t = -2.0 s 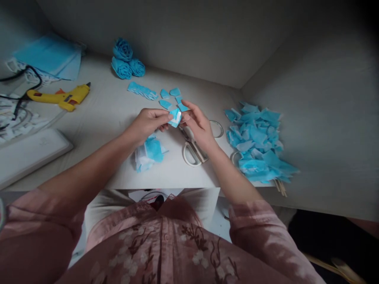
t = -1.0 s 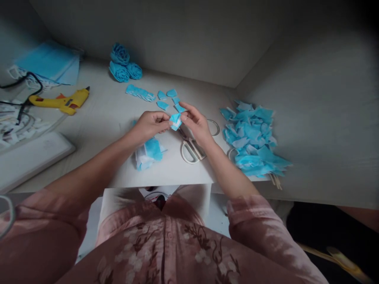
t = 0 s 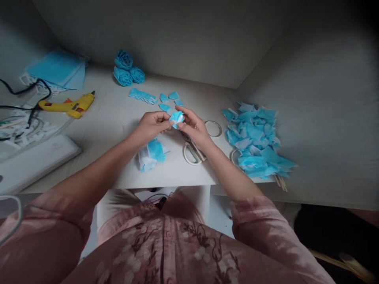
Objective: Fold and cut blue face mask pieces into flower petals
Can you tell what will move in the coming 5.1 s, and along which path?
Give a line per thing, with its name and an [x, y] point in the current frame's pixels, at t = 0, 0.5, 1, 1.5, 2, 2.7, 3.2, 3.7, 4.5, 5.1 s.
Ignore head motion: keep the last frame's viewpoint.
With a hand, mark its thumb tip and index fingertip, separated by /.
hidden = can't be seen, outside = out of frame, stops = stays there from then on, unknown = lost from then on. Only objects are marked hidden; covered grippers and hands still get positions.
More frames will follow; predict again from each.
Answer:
small folded blue mask petal: [176, 119] [176, 121] [178, 123] [177, 121] [178, 121] [178, 120] [178, 120] [178, 122] [176, 119] [197, 106]
left hand: [178, 124]/[169, 126] [176, 125]/[170, 126] [178, 126]/[172, 128] [178, 123]/[171, 126] [179, 121]/[172, 123] [175, 122]/[172, 124] [174, 121]/[172, 124] [175, 126]/[171, 126] [174, 122]/[169, 124] [159, 106]/[162, 107]
right hand: [178, 123]/[174, 108] [179, 120]/[175, 108] [184, 114]/[180, 106] [187, 111]/[180, 107] [182, 116]/[180, 107] [175, 124]/[173, 110] [178, 122]/[175, 108] [173, 127]/[171, 111] [177, 123]/[175, 109] [199, 109]/[199, 98]

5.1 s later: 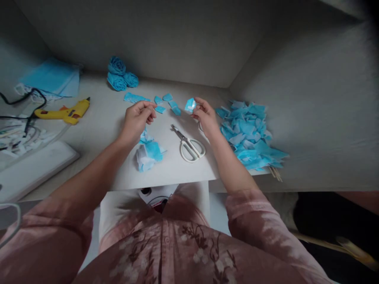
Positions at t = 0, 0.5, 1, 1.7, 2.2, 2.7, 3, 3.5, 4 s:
small folded blue mask petal: [191, 106] [170, 115] stops
left hand: [154, 108]/[156, 108] [151, 106]/[153, 108] [140, 101]/[143, 103] [137, 100]/[141, 102] [131, 101]/[136, 100] [129, 101]/[134, 100] unknown
right hand: [193, 109]/[192, 99] [191, 113]/[182, 107] [182, 118]/[176, 108] [182, 116]/[176, 105] [181, 108]/[181, 101] [188, 102]/[183, 97] [195, 123]/[189, 120] [190, 148]/[190, 139] [205, 133]/[204, 130]

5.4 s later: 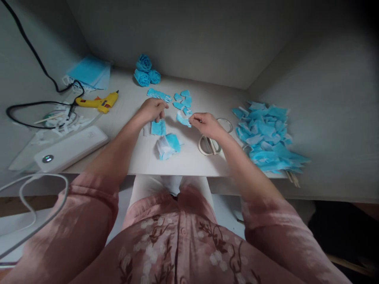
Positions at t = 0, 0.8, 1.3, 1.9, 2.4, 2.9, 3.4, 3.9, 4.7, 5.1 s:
curved blue and white mask scrap: [184, 120] [185, 133] stops
rectangular blue and white mask piece: [156, 128] [156, 128] [153, 131] [151, 132] [174, 118] [185, 113] [187, 113] [187, 111] [186, 107] [195, 98]
left hand: [163, 106]/[168, 109] [153, 94]/[160, 99] [154, 93]/[161, 96] [157, 87]/[161, 95] [179, 99]/[180, 98] [187, 112]/[189, 97] [182, 107]/[183, 98] [181, 101]/[176, 111] [185, 106]/[177, 114] [193, 120]/[198, 98]
right hand: [188, 121]/[189, 127] [173, 120]/[164, 121] [157, 122]/[154, 127] [148, 127]/[152, 131] [177, 109]/[179, 112] [189, 105]/[186, 106] [193, 105]/[192, 110] [194, 102]/[193, 109] [193, 103]/[194, 115] [199, 99]/[198, 111]

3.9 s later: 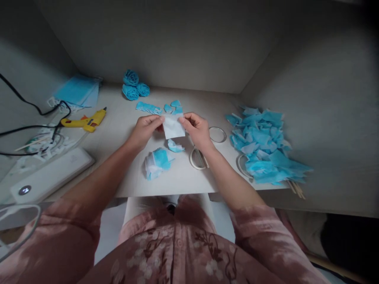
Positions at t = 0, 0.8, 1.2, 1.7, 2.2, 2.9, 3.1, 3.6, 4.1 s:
rectangular blue and white mask piece: [173, 126] [171, 122] [178, 113] [177, 123] [172, 118] [168, 120] [164, 117] [167, 118] [173, 125]
left hand: [166, 116]/[163, 126] [170, 121]/[163, 129] [177, 137]/[183, 112] [176, 134]/[180, 117] [170, 124]/[172, 113] [173, 123]/[169, 125] [171, 120]/[166, 122] [158, 109]/[155, 112] [169, 124]/[171, 124]
right hand: [178, 117]/[180, 122] [177, 118]/[182, 128] [183, 113]/[186, 124] [181, 115]/[181, 125] [191, 107]/[182, 114] [186, 110]/[180, 125] [178, 117]/[177, 125] [176, 121]/[178, 125] [174, 125]/[174, 127]

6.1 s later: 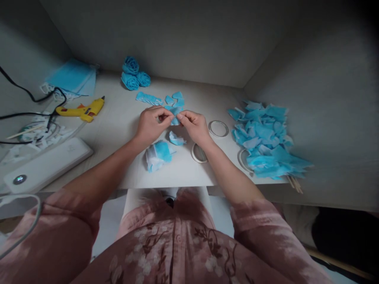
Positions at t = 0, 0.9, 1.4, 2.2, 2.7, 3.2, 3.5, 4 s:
rectangular blue and white mask piece: [175, 119] [182, 108] [183, 109] [173, 127] stops
left hand: [170, 117]/[172, 121] [165, 103]/[165, 110] [156, 89]/[158, 111] [151, 85]/[174, 113] [154, 87]/[177, 115] [158, 87]/[177, 118] [160, 88]/[178, 117] [165, 94]/[175, 109]
right hand: [176, 113]/[178, 122] [194, 100]/[190, 112] [193, 100]/[191, 111] [180, 114]/[175, 109] [181, 112]/[179, 116] [179, 116]/[177, 109] [180, 114]/[177, 115] [189, 110]/[184, 112]

